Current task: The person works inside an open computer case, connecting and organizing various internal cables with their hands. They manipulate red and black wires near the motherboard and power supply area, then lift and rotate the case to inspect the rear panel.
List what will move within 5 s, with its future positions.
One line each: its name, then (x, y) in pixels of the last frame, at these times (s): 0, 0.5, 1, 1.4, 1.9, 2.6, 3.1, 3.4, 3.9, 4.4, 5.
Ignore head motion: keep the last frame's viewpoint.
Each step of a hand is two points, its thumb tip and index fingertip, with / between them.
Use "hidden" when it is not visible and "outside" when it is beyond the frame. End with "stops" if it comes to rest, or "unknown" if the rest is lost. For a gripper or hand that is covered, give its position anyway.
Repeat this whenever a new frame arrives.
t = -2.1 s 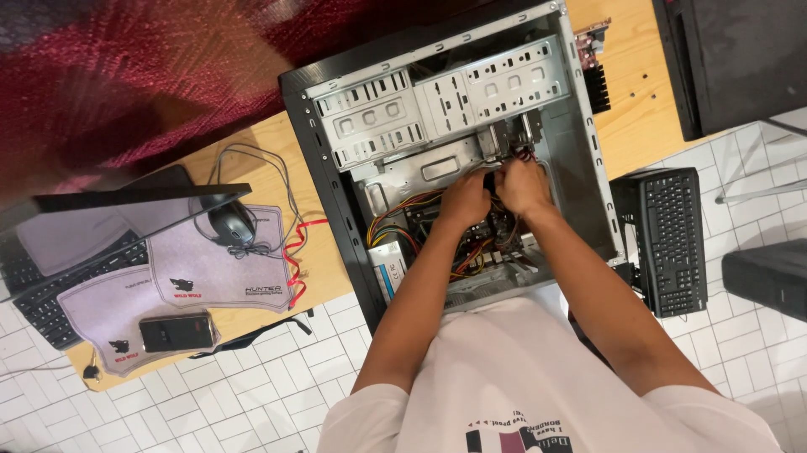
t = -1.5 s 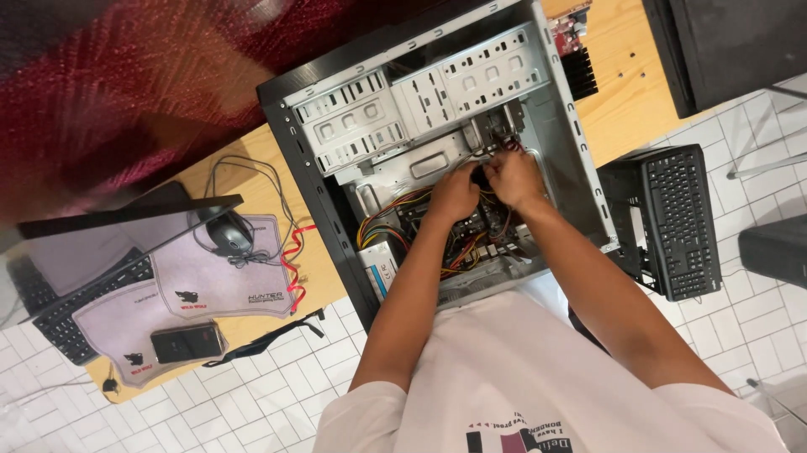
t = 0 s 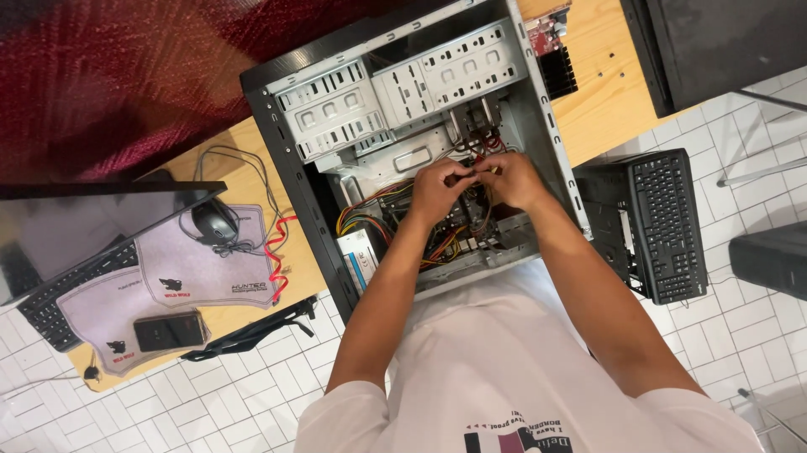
left hand: (471, 174)/(471, 169) (464, 175)/(460, 194) (445, 167)/(444, 168) (458, 176)/(460, 174) (457, 175)/(463, 176) (460, 171)/(465, 158) (454, 181)/(451, 179) (454, 178)/(459, 167) (456, 170)/(464, 159) stops
right hand: (474, 174)/(474, 169) (476, 190)/(472, 186) (495, 165)/(490, 159) (478, 174)/(476, 168) (472, 181)/(465, 180) (473, 169)/(473, 176) (487, 164)/(491, 166) (489, 171)/(486, 172) (491, 169)/(488, 169) (486, 173)/(484, 172) (485, 177)/(482, 175)

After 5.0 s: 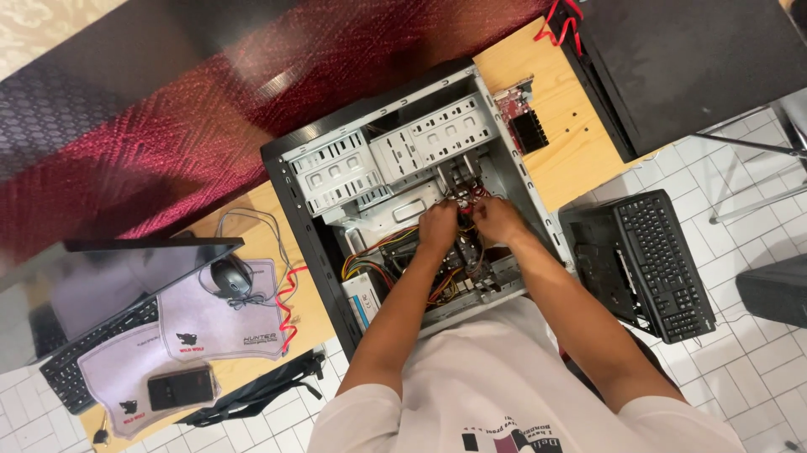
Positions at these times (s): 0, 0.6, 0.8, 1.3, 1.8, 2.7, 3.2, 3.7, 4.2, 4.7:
right hand: (473, 220)/(471, 219) (475, 220)/(474, 219) (474, 221)/(473, 220) (475, 218)/(474, 217) (473, 223)/(475, 221) (478, 218)/(480, 213) (477, 218)/(479, 214) (477, 216)/(480, 214) (485, 202)/(489, 193) (481, 200)/(483, 201)

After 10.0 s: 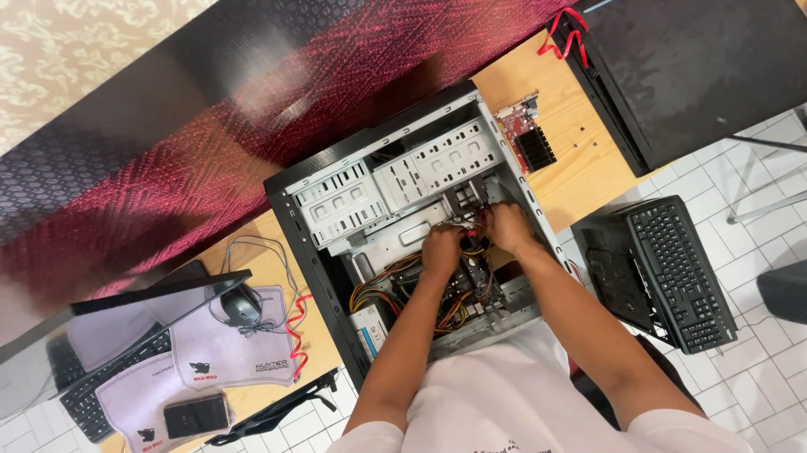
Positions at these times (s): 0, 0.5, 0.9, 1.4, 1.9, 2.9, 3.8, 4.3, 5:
left hand: (463, 238)/(462, 233) (464, 236)/(463, 234) (462, 235)/(461, 232) (464, 230)/(466, 225) (472, 240)/(462, 224) (461, 256)/(448, 232) (466, 251)/(456, 230) (467, 259)/(455, 236) (466, 261)/(456, 240)
right hand: (489, 222)/(491, 231) (490, 221)/(492, 233) (483, 214)/(483, 226) (487, 218)/(491, 207) (488, 212)/(493, 213) (482, 215)/(483, 220) stops

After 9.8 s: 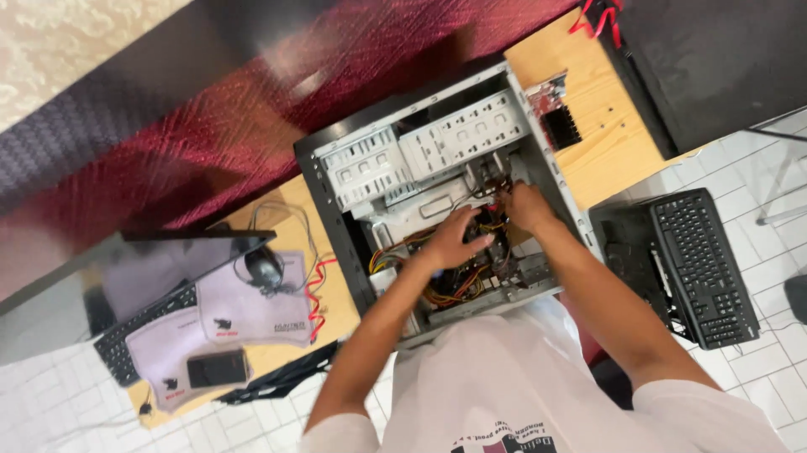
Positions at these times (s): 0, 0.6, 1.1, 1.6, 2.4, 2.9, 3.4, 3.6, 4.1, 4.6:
left hand: (489, 239)/(478, 212) (315, 270)/(325, 275) (346, 299)/(356, 302) (363, 301)/(369, 306) (365, 300)/(369, 299) (361, 301)/(364, 299) (353, 303)/(358, 306) (321, 286)/(336, 279) (368, 273)/(344, 262) (367, 276)/(344, 260)

